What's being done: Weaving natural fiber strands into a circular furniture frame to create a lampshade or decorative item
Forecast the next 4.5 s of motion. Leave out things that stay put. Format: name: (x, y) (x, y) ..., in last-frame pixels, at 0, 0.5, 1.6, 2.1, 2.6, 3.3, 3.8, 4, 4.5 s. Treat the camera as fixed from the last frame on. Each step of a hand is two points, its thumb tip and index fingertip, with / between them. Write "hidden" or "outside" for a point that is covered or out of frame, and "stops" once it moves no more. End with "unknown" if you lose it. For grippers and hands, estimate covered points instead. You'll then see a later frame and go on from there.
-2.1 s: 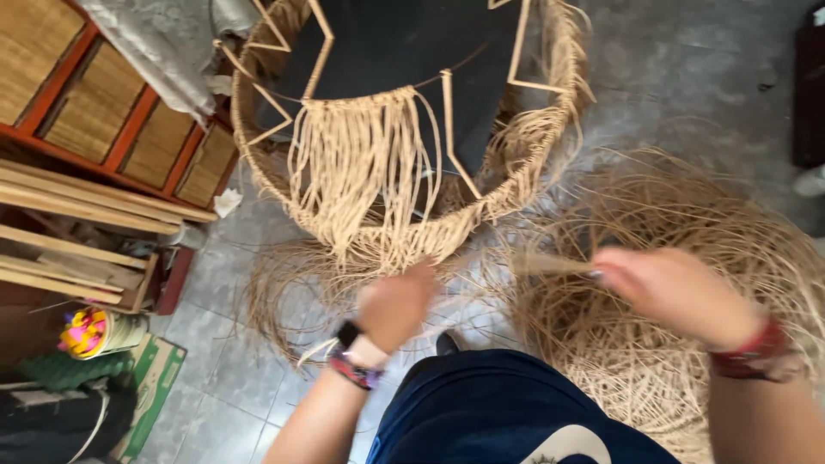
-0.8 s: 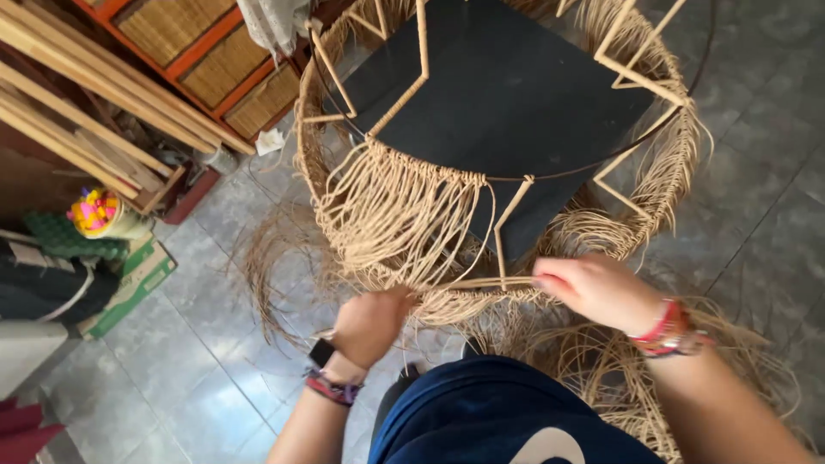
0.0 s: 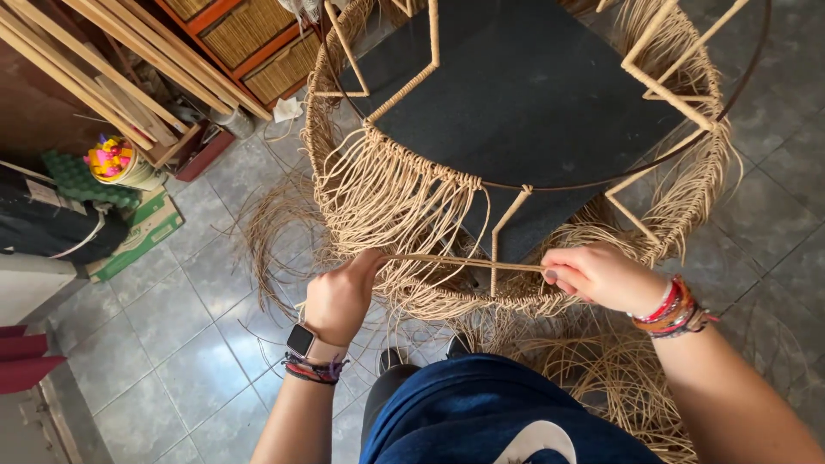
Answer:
long tan fiber strand: (464, 262) (507, 264) (488, 200) (507, 221) (505, 215) (495, 237) (487, 229) (490, 235) (486, 230)
left hand: (379, 264)/(378, 261) (421, 299)/(411, 259) (500, 211)/(488, 203) (505, 248)/(512, 245) (498, 214)/(494, 208) (481, 267)/(499, 276) (501, 260)/(505, 275) (503, 284)/(500, 301) (508, 300)/(501, 330)
right hand: (557, 270)/(544, 276) (567, 246)/(551, 243) (489, 182)/(490, 174) (512, 253)/(502, 239) (522, 231)/(514, 226) (504, 236)/(500, 234) (491, 229)/(488, 230) stops

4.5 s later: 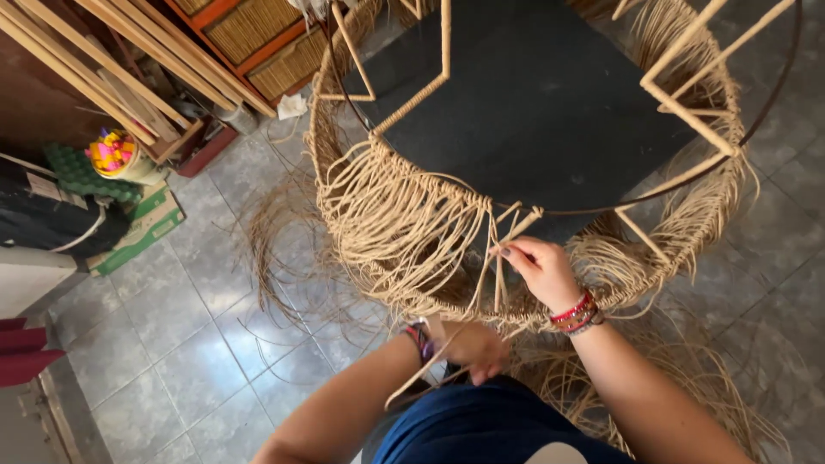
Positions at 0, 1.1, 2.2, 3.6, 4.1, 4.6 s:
long tan fiber strand: (494, 253) (490, 250) (493, 248) (501, 246) (505, 234) (500, 246)
left hand: (515, 326)/(506, 357) (503, 277)/(498, 301) (488, 287)/(490, 307) (492, 148)/(500, 169) (470, 111)/(477, 137) (509, 263)/(510, 292)
right hand: (499, 249)/(494, 250) (493, 248)/(486, 248) (492, 246)/(483, 249) (518, 251)/(500, 255) (518, 271)/(504, 275) (497, 299)/(491, 307)

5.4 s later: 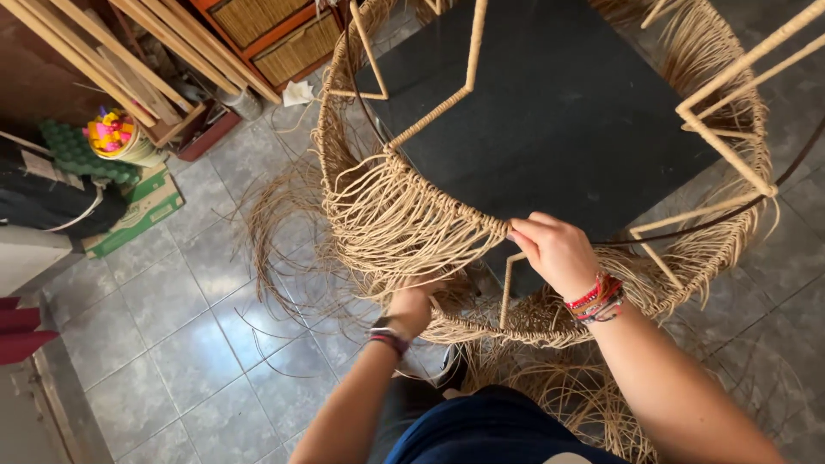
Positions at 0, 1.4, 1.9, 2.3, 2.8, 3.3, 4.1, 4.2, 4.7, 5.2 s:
round wire lampshade frame with fiber fringe: (544, 161) (487, 104) (478, 110) (482, 113) (490, 117) (496, 119) (504, 122) (505, 122) (508, 124) (513, 126)
left hand: (433, 309)/(434, 305) (368, 185)/(362, 184) (386, 160)/(374, 143) (392, 167)/(382, 150) (405, 187)/(396, 166) (408, 188)/(399, 168) (417, 195)/(412, 178) (419, 196)/(414, 179) (427, 205)/(423, 187) (438, 208)/(432, 189)
right hand: (512, 236)/(508, 226) (423, 224)/(423, 198) (485, 219)/(495, 206) (483, 221)/(489, 212) (480, 224)/(488, 211) (480, 227)/(488, 213) (482, 236)/(500, 210) (481, 235)/(499, 210) (485, 241)/(498, 216) (486, 243)/(497, 213)

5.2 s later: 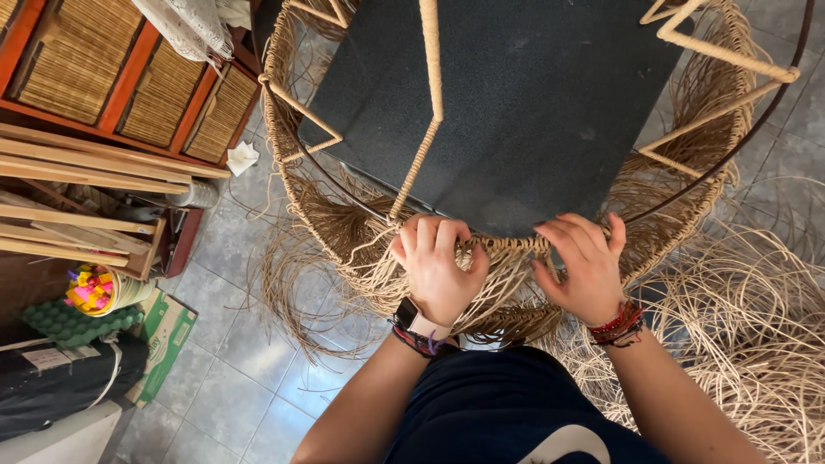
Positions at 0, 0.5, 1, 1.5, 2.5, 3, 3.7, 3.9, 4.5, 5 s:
round wire lampshade frame with fiber fringe: (509, 135) (513, 135) (516, 134) (518, 135) (525, 132) (526, 130) (518, 135) (518, 135) (517, 138) (525, 136)
left hand: (475, 253)/(464, 242) (483, 252)/(473, 243) (497, 252)/(483, 243) (512, 251)/(501, 239) (533, 252)/(521, 240) (518, 244)/(513, 238) (478, 254)/(450, 243) (491, 258)/(466, 229) (559, 273)/(549, 228) (538, 247)/(536, 215)
right hand: (535, 258)/(535, 227) (535, 258)/(535, 228) (536, 260)/(538, 226) (537, 261)/(540, 225) (545, 259)/(548, 222) (559, 261)/(558, 224) (561, 243)/(569, 238) stops

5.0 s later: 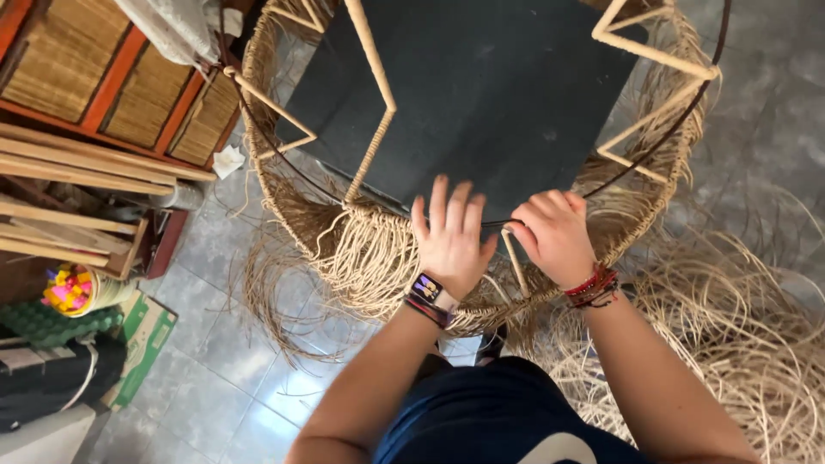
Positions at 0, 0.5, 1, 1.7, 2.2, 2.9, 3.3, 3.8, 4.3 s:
round wire lampshade frame with fiber fringe: (474, 129) (462, 107) stops
left hand: (488, 234)/(482, 201) (447, 317)/(432, 284) outside outside outside outside outside outside outside
right hand: (508, 224)/(516, 221) (526, 326)/(509, 296) outside outside outside outside outside outside outside

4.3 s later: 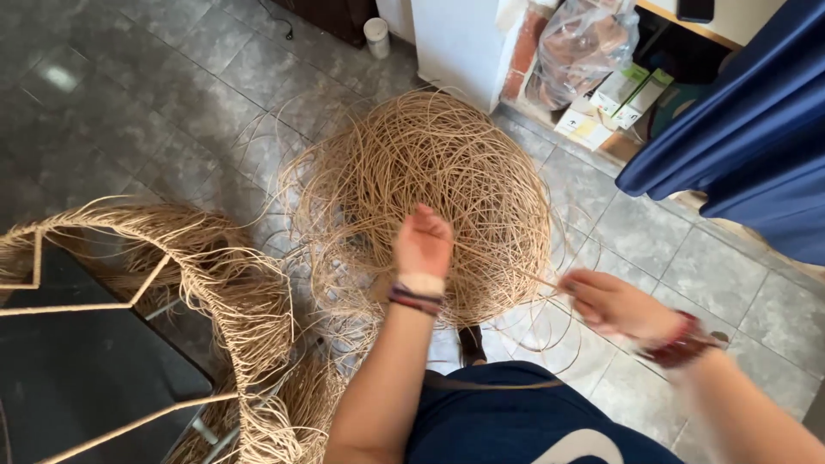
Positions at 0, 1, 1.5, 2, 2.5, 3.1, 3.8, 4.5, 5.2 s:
long tan fiber strand: (535, 277) (438, 335) (410, 334) hidden hidden hidden hidden hidden hidden
long tan fiber strand: hidden hidden hidden hidden (496, 237) (551, 287) (555, 270) (544, 269) (449, 283)
left hand: (415, 211)/(429, 212) (371, 287)/(381, 285) (347, 298)/(357, 293) (435, 325)/(443, 321) (469, 274)/(461, 254) (499, 254)/(526, 248) (571, 302)/(576, 281) (496, 243)/(515, 234) (478, 307)/(482, 301)
right hand: (576, 294)/(556, 282) (456, 345)/(456, 358) (428, 333)/(416, 340) (436, 354)/(439, 347) (492, 246)/(494, 231) (536, 317)/(554, 334) (561, 254)/(548, 260) (556, 278)/(554, 291) (451, 268)/(449, 282)

